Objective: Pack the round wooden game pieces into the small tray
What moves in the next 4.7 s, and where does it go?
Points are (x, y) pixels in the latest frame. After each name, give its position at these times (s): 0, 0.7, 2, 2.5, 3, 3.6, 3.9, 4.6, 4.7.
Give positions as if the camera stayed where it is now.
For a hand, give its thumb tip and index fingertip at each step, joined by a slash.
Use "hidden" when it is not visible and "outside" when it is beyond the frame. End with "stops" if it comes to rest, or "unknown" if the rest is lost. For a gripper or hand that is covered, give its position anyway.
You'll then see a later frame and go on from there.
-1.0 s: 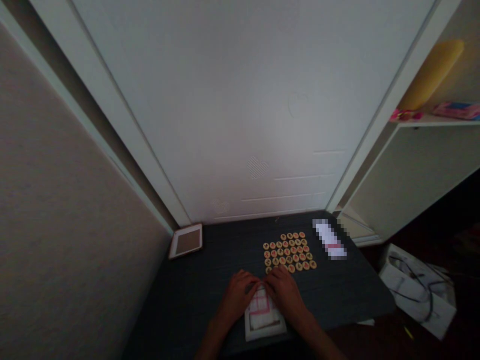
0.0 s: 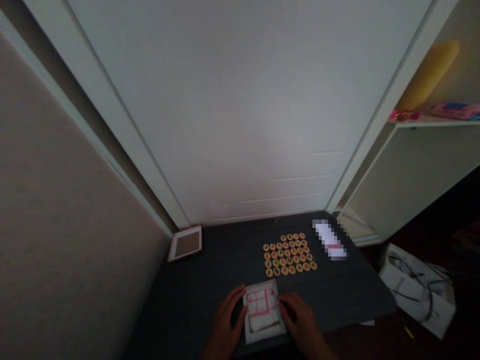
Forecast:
round wooden game piece: (289, 260) (289, 260) (289, 260) (288, 260) (288, 260) (288, 259) (291, 269) (268, 299) (268, 299)
left hand: (244, 309)/(246, 292) (243, 310)/(245, 293) (235, 304)/(237, 290) (232, 302)/(234, 291) (232, 302)/(234, 291) (232, 302)/(233, 291) (232, 301)/(233, 292) (267, 299)/(269, 298) (266, 299)/(268, 297)
right hand: (282, 307)/(276, 303) (316, 267)/(313, 259) (298, 268)/(291, 263) (288, 262)/(289, 264) (290, 262)/(290, 262) (291, 260)/(290, 256) (296, 276)/(293, 266) (270, 309)/(263, 296) (268, 308)/(263, 296)

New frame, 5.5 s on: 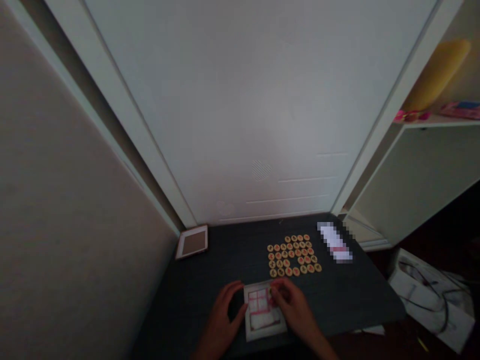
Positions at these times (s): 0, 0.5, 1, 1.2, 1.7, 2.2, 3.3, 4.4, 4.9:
round wooden game piece: (271, 292) (249, 292) stops
left hand: (244, 304)/(244, 288) (245, 310)/(247, 292) (245, 309)/(247, 292) (245, 309)/(247, 291) (249, 297)/(249, 282) (251, 293)/(253, 284) (251, 293)/(254, 281) (250, 290)/(251, 278) (251, 283)/(252, 284)
right hand: (272, 290)/(271, 291) (249, 291)/(250, 293) (251, 294)/(248, 296) (253, 296)/(248, 297) (283, 294)/(278, 290) (282, 301)/(280, 293) (283, 297)/(280, 298) (320, 273)/(319, 265) (318, 277)/(319, 268)

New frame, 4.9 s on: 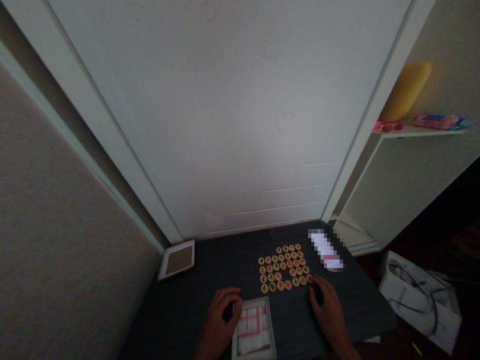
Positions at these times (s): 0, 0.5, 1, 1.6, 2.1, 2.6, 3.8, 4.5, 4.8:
round wooden game piece: (261, 260) (261, 260) (261, 259) (258, 260) (263, 291) (254, 303) (287, 292) stops
left hand: (241, 303)/(242, 303) (259, 260)/(262, 257) (261, 264)/(265, 261) (259, 265)/(259, 258) (267, 298)/(268, 288) (237, 322)/(240, 310) (239, 306)/(242, 306) (238, 309)/(239, 301) (236, 308)/(239, 302)
right hand: (311, 289)/(312, 279) (311, 291)/(311, 281) (312, 290)/(311, 281) (311, 293)/(308, 283) (266, 291)/(266, 291) (253, 306)/(252, 300) (287, 299)/(286, 288) (286, 292)/(284, 289) (282, 297)/(283, 288)

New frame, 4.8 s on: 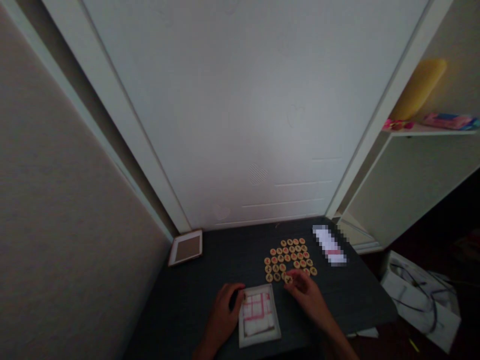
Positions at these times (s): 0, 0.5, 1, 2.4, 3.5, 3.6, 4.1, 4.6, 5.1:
round wooden game piece: (288, 280) (288, 286) (293, 290) (258, 301) (264, 300) (266, 299) (265, 300) (253, 303) (248, 308)
left hand: (243, 293)/(245, 288) (241, 294)/(245, 290) (240, 294)/(243, 289) (238, 305)/(243, 295) (246, 297)/(245, 290) (246, 296)/(246, 291) (241, 294)/(243, 290) (239, 305)/(241, 294) (241, 304)/(242, 295)
right hand: (287, 285)/(287, 277) (292, 285)/(288, 282) (291, 293)/(290, 293) (253, 308)/(257, 301) (262, 300)/(263, 299) (264, 298)/(265, 298) (266, 300)/(264, 297) (248, 301)/(247, 302) (245, 312)/(245, 309)

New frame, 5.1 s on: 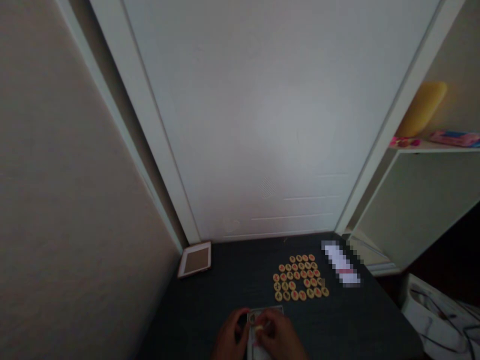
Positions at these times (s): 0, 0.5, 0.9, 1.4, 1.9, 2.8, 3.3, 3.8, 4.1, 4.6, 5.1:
round wooden game piece: (259, 327) (257, 330) (260, 326) (260, 316) (259, 335) (256, 337) (258, 335) (254, 333) stops
left hand: (251, 322)/(252, 313) (251, 326)/(252, 316) (254, 328)/(254, 318) (261, 322)/(261, 313) (248, 339)/(249, 324) (250, 343)/(251, 319) (253, 332)/(248, 315) (256, 330)/(253, 311) (255, 329)/(254, 313) (255, 324)/(254, 318) (257, 328)/(255, 313)
right hand: (256, 331)/(256, 329) (257, 330)/(254, 332) (256, 334)/(256, 328) (263, 321)/(260, 316) (260, 338)/(258, 334) (260, 334)/(258, 336) (263, 330)/(259, 332) (286, 321)/(281, 317) (286, 328)/(284, 325) stops

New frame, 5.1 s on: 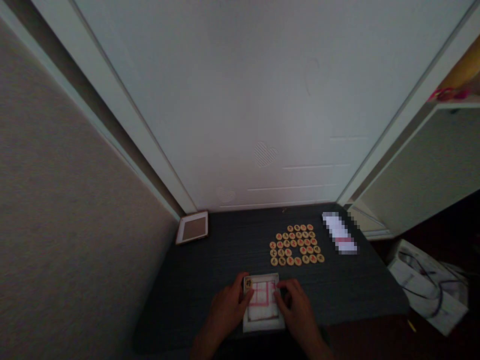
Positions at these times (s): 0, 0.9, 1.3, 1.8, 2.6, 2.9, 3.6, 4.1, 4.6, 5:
round wooden game piece: (274, 253) (274, 253) (272, 253) (259, 253) (269, 273) (270, 276) (256, 282) stops
left hand: (250, 291)/(249, 277) (272, 251)/(271, 252) (270, 252)/(266, 252) (260, 259)/(259, 250) (274, 277)/(272, 275) (270, 278)/(272, 275) (250, 291)/(254, 281) (247, 288)/(252, 278) (250, 291)/(253, 276) (254, 281)/(253, 274)
right hand: (277, 292)/(276, 290) (295, 285)/(291, 287) (296, 286)/(292, 288) (295, 286)/(292, 288) (273, 275)/(271, 274) (270, 281)/(268, 275) (259, 283)/(258, 285) (262, 281)/(257, 282) (281, 285)/(279, 280) (286, 284)/(284, 281)

